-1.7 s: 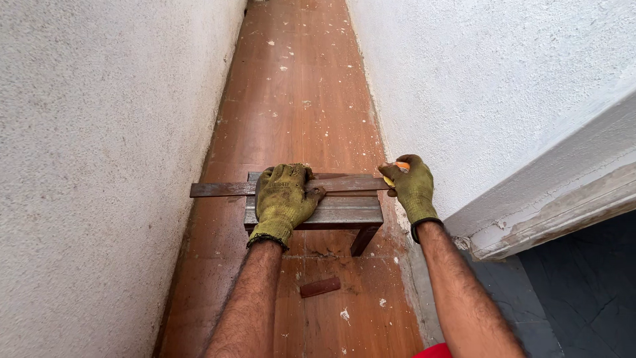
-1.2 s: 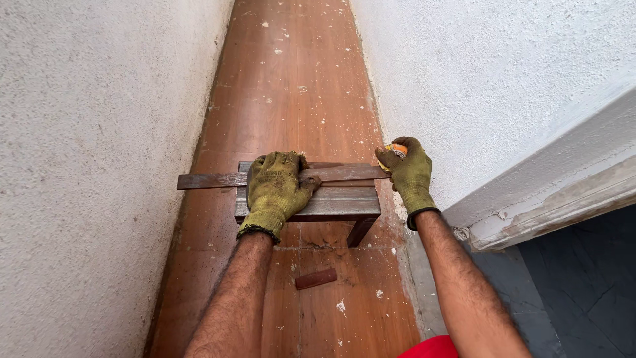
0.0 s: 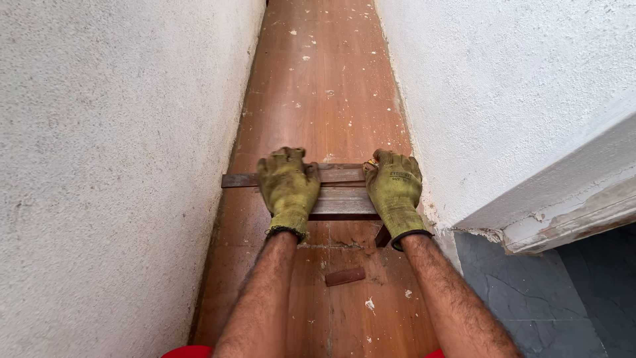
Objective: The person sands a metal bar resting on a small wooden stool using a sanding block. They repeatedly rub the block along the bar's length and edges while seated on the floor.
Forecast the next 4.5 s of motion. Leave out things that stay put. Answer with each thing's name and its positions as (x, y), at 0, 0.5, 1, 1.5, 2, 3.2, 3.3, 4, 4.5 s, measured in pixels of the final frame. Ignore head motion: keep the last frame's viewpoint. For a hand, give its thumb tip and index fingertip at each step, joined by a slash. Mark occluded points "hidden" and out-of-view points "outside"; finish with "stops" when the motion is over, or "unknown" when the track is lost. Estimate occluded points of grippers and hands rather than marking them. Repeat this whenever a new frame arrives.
long rusty flat metal bar: (320, 176) (333, 176) (354, 179) (352, 179) (349, 179) (348, 177) (346, 178) (346, 174) (344, 169)
yellow and orange sanding block: (376, 166) (330, 182) (353, 181) (381, 182) (400, 184) (381, 185) (383, 187) (345, 180) (341, 174)
left hand: (314, 163)/(293, 153) (267, 161)/(249, 175) (273, 164)/(265, 175) (280, 164)/(261, 151) (326, 187)/(313, 173) (313, 179)/(302, 169) (313, 182)/(302, 171) (318, 177)/(309, 157) (317, 169)/(306, 153)
right hand: (367, 164)/(377, 149) (324, 201)/(323, 176) (345, 197)/(343, 177) (375, 195)/(372, 176) (380, 189)/(389, 171) (366, 196)/(362, 177) (372, 197)/(372, 176) (330, 195)/(331, 174) (335, 186)/(332, 165)

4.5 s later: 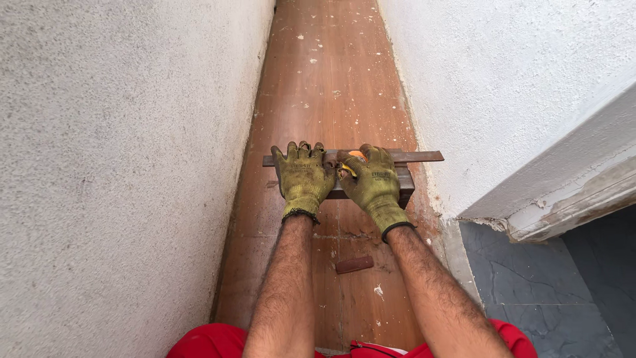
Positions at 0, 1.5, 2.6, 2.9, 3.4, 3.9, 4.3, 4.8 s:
yellow and orange sanding block: (351, 163) (358, 162) (349, 162) (348, 163) (356, 166) (358, 168) (378, 164) (435, 130)
right hand: (345, 175)/(342, 155) (347, 177)/(344, 155) (343, 178)/(343, 156) (342, 178)/(343, 155) (346, 184)/(345, 159) (350, 186)/(350, 162) (366, 170)/(375, 152) (423, 136)/(438, 121)

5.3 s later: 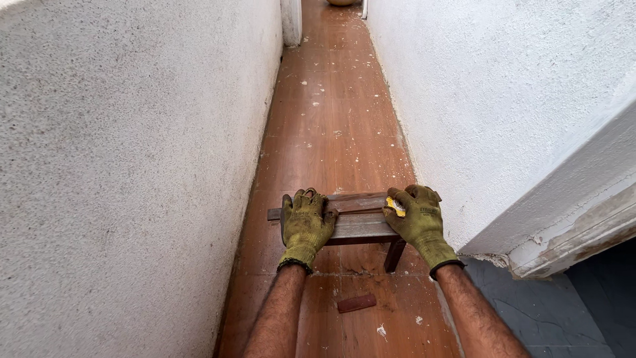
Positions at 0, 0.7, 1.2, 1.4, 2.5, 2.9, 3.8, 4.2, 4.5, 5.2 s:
yellow and orange sanding block: (396, 205) (358, 206) (395, 201) (394, 201) (381, 202) (380, 205) (350, 213) (360, 208) (356, 211) (367, 209)
right hand: (390, 213)/(395, 193) (345, 217)/(356, 195) (386, 209)/(393, 191) (385, 210)/(392, 190) (369, 215)/(375, 192) (370, 214)/(373, 194) (350, 224)/(348, 200) (351, 220)/(354, 199) (355, 223)/(354, 200) (362, 219)/(363, 197)

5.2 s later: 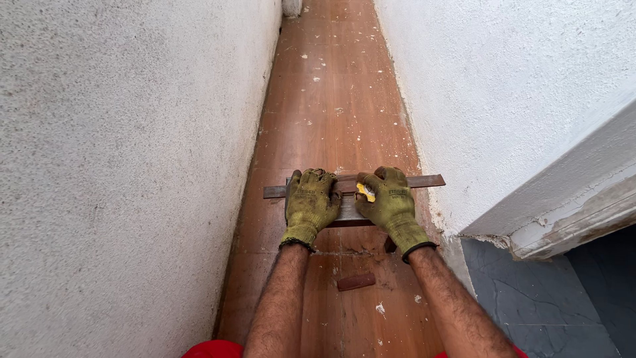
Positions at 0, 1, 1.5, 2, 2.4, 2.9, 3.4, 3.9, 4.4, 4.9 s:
yellow and orange sanding block: (367, 190) (357, 188) (325, 190) (316, 191) (327, 192) (355, 190) (343, 193) (370, 188) (343, 202) (344, 195)
left hand: (336, 191)/(330, 181) (293, 185)/(266, 185) (292, 187)/(277, 189) (292, 186)/(280, 184) (292, 187)/(276, 187) (311, 182)/(305, 165) (314, 180)/(310, 174) (336, 193)/(321, 176) (321, 183)/(320, 182) (320, 185)/(319, 184)
right hand: (361, 200)/(363, 178) (342, 204)/(344, 181) (320, 205)/(317, 185) (312, 206)/(309, 187) (321, 207)/(315, 187) (347, 200)/(344, 180) (339, 205)/(333, 182) (361, 195)/(360, 178) (342, 210)/(341, 187) (340, 206)/(339, 187)

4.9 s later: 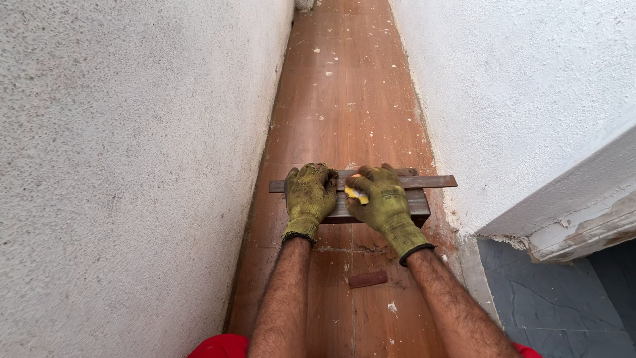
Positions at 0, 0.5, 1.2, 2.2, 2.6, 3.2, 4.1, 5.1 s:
long rusty flat metal bar: (363, 184) (361, 184) (360, 183) (359, 183) (357, 184) (351, 186) (319, 181) (321, 177)
yellow and orange sanding block: (357, 190) (350, 190) (353, 192) (404, 188) (396, 186) (477, 183) (419, 172) (417, 162)
left hand: (333, 179)/(331, 178) (329, 182)/(331, 176) (331, 175)/(331, 175) (329, 180)/(319, 170) (328, 179)/(320, 173) (368, 182)/(356, 166) (394, 164)/(372, 167) (392, 164)/(371, 172)
right hand: (352, 202)/(352, 182) (344, 202)/(341, 183) (353, 205)/(349, 185) (383, 201)/(383, 183) (373, 198)/(374, 180) (465, 184)/(486, 167) (405, 162)/(419, 152) (402, 162)/(420, 160)

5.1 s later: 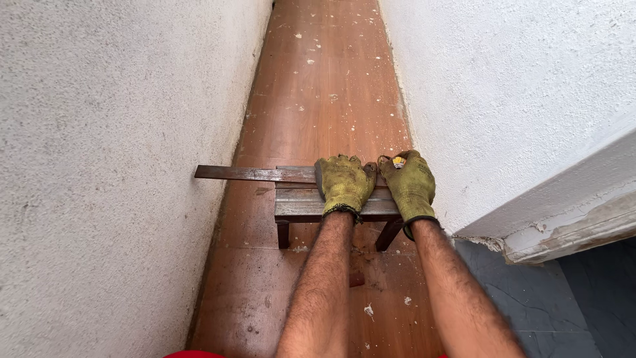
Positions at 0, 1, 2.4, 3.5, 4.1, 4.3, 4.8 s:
yellow and orange sanding block: (397, 163) (384, 162) (395, 167) stops
right hand: (382, 162)/(401, 160) (370, 158)/(380, 154) (375, 173)/(392, 158) (378, 170)/(393, 160) (381, 163)/(399, 157) (381, 162)/(400, 154) (385, 175)/(403, 163)

